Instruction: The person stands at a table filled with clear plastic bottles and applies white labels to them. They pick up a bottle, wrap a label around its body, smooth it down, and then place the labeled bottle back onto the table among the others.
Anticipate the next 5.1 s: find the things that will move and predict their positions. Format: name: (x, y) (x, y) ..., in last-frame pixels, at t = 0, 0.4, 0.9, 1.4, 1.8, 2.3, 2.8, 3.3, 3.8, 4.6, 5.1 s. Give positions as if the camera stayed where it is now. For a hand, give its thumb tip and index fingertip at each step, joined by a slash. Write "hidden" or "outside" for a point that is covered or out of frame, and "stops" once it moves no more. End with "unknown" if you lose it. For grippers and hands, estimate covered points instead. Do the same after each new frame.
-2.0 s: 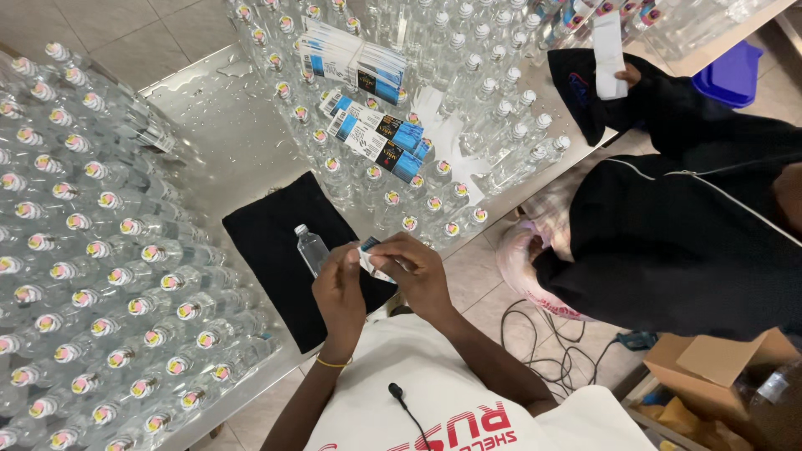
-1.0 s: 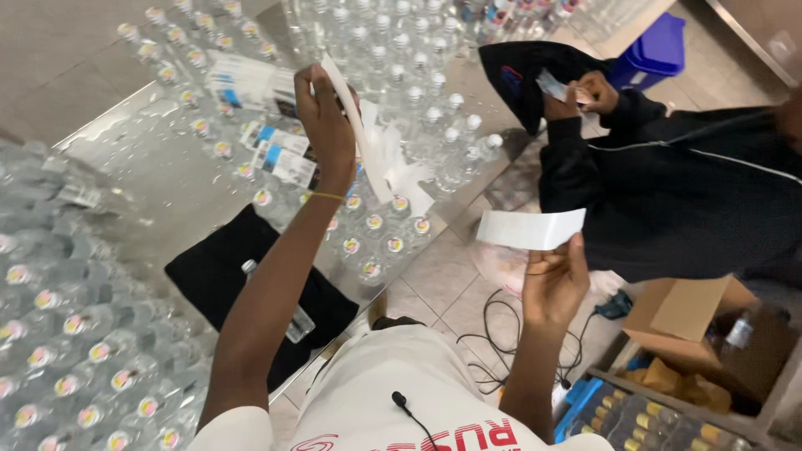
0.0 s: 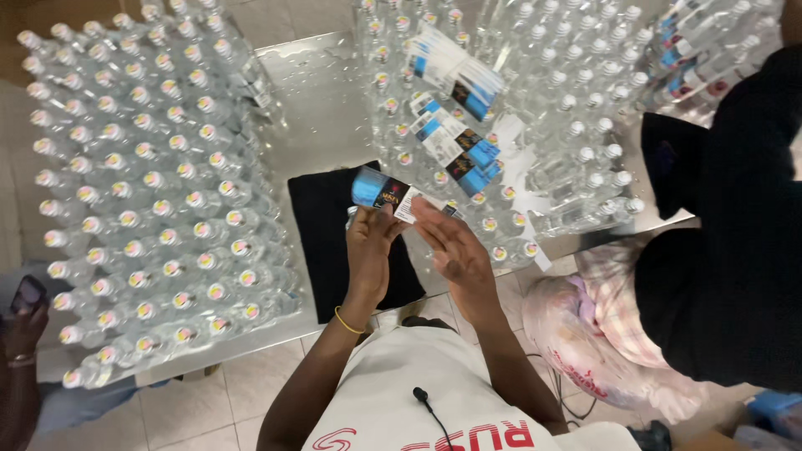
clear plastic bottle: (363, 246) (363, 246) (363, 246) (363, 246) (363, 246) (363, 246) (366, 246) (352, 261) (359, 248) (377, 221) (332, 197)
blue, black and white label: (401, 199) (368, 242) (370, 274) (372, 276) (372, 277) (373, 278) (378, 275) (390, 282) (386, 276) (373, 248) (340, 222)
left hand: (391, 218)/(392, 206) (339, 253)/(342, 248) (350, 275)/(352, 279) (353, 276)/(354, 279) (354, 277)/(352, 278) (354, 277)/(352, 277) (364, 273)/(364, 282) (353, 262)/(333, 249) (374, 257)/(340, 235) (377, 267)/(347, 239) (340, 227)/(305, 209)
right hand: (441, 265)/(427, 222) (392, 262)/(385, 258) (375, 268)/(380, 279) (379, 269)/(383, 276) (380, 269)/(384, 274) (380, 270)/(385, 271) (364, 278)/(393, 267) (384, 300)/(407, 264) (366, 289)/(380, 245) (351, 264)/(354, 224) (319, 236)/(314, 205)

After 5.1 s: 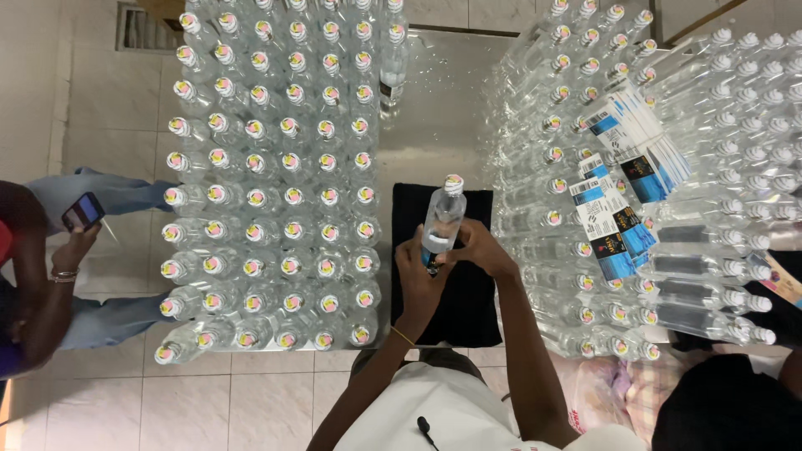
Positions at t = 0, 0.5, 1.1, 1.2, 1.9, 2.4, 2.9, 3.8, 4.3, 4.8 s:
clear plastic bottle: (442, 223) (431, 139) (388, 94) stops
blue, black and white label: (435, 246) (422, 147) (387, 110) stops
clear plastic bottle: hidden hidden hidden hidden (555, 243) (519, 238) (456, 297) (462, 295) stops
blue, black and white label: hidden hidden hidden hidden (597, 222) (616, 245) (513, 302) (475, 304) (490, 311) (511, 318)
white backing strip: hidden hidden hidden hidden hidden hidden hidden (477, 308) (493, 317) (516, 325)
left hand: (454, 264)/(423, 235) (446, 298)/(423, 265) (430, 277)/(419, 250) (417, 267)/(413, 238) (542, 251)/(524, 211) (534, 249)/(496, 220) (466, 273)/(437, 258) (430, 286)/(433, 284) (461, 315)/(461, 312) (475, 315)/(474, 306)
right hand: (433, 270)/(431, 231) (402, 155)/(425, 128) (419, 147)/(430, 129) (440, 213)/(436, 196) (600, 272)/(628, 254) (645, 290)/(650, 282) (550, 340)/(548, 327) (498, 362)/(496, 358) (483, 343)/(510, 321) (510, 349)/(548, 320)

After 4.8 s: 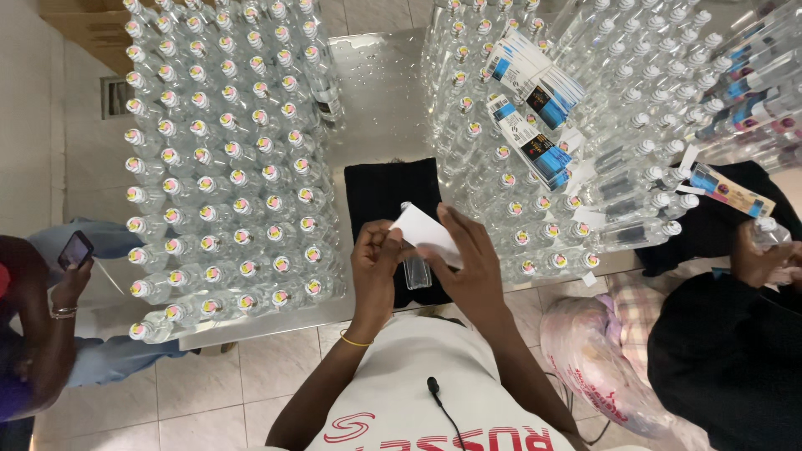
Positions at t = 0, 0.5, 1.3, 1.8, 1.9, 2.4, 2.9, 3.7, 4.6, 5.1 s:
blue, black and white label: (427, 234) (438, 214) (408, 199) (443, 240) (439, 246) (435, 225) (437, 242) (427, 250) (517, 254) (752, 321)
white backing strip: (427, 234) (440, 213) (411, 200) (446, 241) (442, 247) (436, 225) (437, 242) (427, 250) (517, 251) (631, 116)
left hand: (396, 237)/(396, 232) (373, 226)/(371, 224) (347, 228)/(336, 223) (443, 233)/(416, 194) (433, 225)/(418, 195) (430, 231)/(429, 224) (428, 242)/(428, 233) (424, 239)/(407, 215) (521, 227)/(528, 227) (609, 79)/(614, 81)
right hand: (421, 252)/(442, 215) (499, 234)/(513, 207) (493, 218)/(498, 199) (463, 223)/(452, 210) (461, 219)/(460, 202) (445, 231)/(448, 210) (444, 233)/(438, 226) (447, 245)/(449, 241) (526, 258)/(529, 252) (768, 353)/(761, 354)

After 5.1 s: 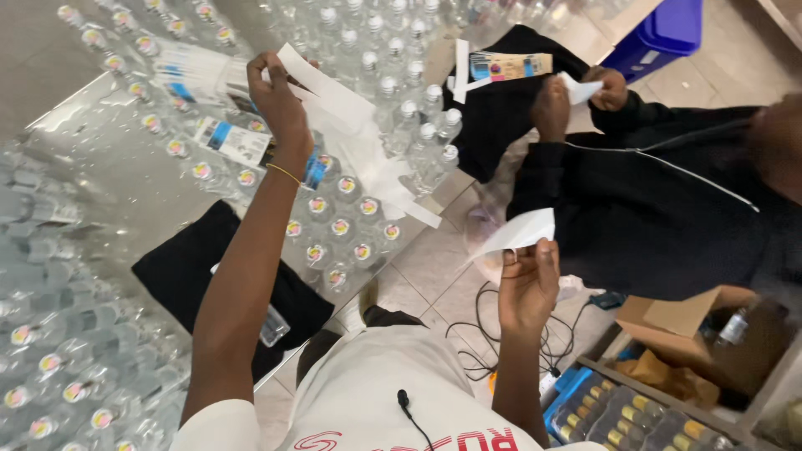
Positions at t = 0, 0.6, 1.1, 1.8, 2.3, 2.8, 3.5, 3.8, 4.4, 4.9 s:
clear plastic bottle: (254, 308) (254, 308) (254, 308) (254, 308) (254, 308) (254, 308) (224, 335) (196, 331) (208, 261) (197, 284)
blue, black and white label: (516, 234) (357, 232) (210, 315) (251, 339) (253, 340) (258, 336) (258, 333) (232, 322) (190, 307) (182, 326)
left hand: (271, 66)/(281, 63) (357, 284)/(337, 258) (184, 356)/(186, 352) (243, 350)/(250, 358) (246, 349)/(253, 358) (252, 343)/(255, 351) (213, 340)/(202, 339) (198, 336)/(169, 340) (199, 379)/(148, 369) (205, 332)/(163, 325)
right hand: (542, 253)/(540, 255) (373, 245)/(375, 232) (255, 345)/(245, 343) (261, 331)/(274, 332) (267, 332)/(274, 332) (271, 330)/(279, 332) (270, 359)/(287, 299) (235, 362)/(222, 324) (192, 335)/(193, 289) (183, 350)/(180, 315)

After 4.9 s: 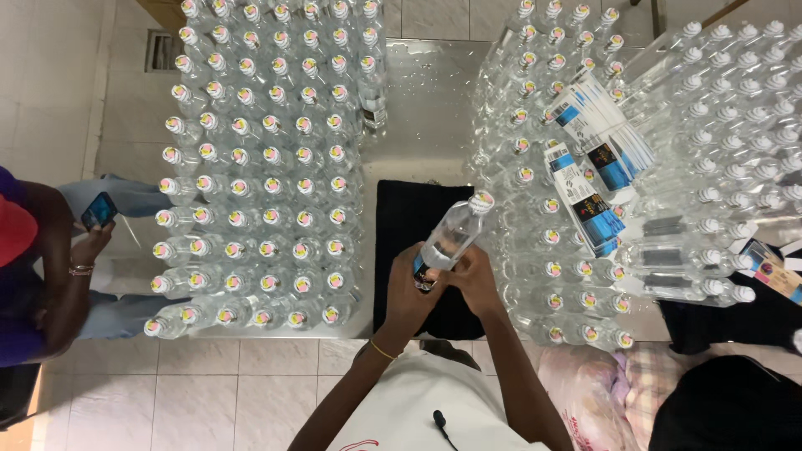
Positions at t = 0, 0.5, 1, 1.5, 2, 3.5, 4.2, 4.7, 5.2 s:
clear plastic bottle: (451, 238) (383, 134) (375, 119) stops
blue, black and white label: (432, 262) (375, 146) hidden hidden hidden (375, 145) stops
clear plastic bottle: hidden hidden hidden (523, 202) (452, 267) (445, 279) stops
label with white backing: hidden hidden hidden (576, 196) (587, 199) (419, 247) (423, 235) (433, 228) (483, 258)
left hand: (446, 281)/(421, 250) (418, 298)/(406, 272) (454, 236)/(448, 216) (524, 201)/(510, 172) (458, 244)/(432, 231) (364, 270)/(377, 261) (364, 261)/(378, 259) (387, 263)/(394, 258) (447, 303)/(399, 285)
right hand: (426, 281)/(438, 254) (357, 143)/(370, 123) (451, 230)/(469, 207) (609, 267)/(615, 255) (596, 239)/(597, 230) (503, 311)/(523, 272) (515, 318)/(551, 277) (541, 300)/(573, 264) (540, 288)/(561, 253)

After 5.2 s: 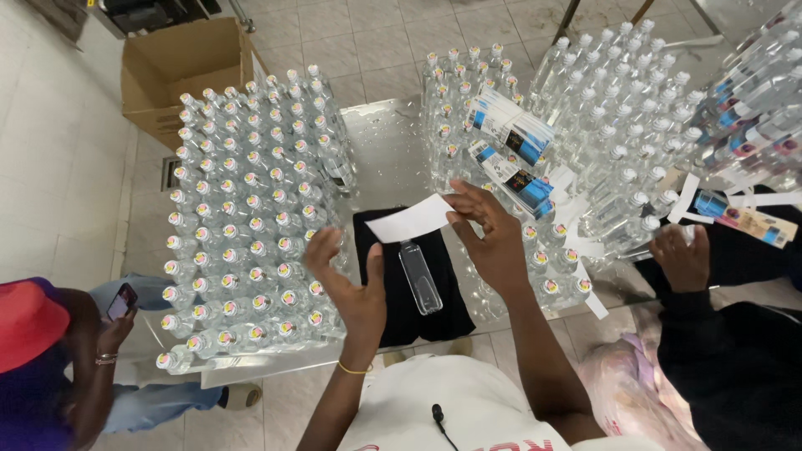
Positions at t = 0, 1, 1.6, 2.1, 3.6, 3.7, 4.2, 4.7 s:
label with white backing: (411, 220) (420, 257) (410, 262) (414, 253) (351, 234) (347, 235) (355, 242) (389, 246)
left hand: (382, 253)/(336, 240) (401, 260)/(400, 248) (405, 265)/(398, 255) (401, 260)/(397, 249) (298, 258)/(289, 237) (297, 255)/(291, 239) (340, 252)/(343, 240) (370, 240)/(368, 231)
right hand: (451, 224)/(455, 190) (403, 266)/(407, 251) (413, 273)/(416, 253) (419, 268)/(421, 244) (365, 240)/(362, 224) (363, 241)/(357, 227) (337, 252)/(331, 238) (372, 241)/(367, 236)

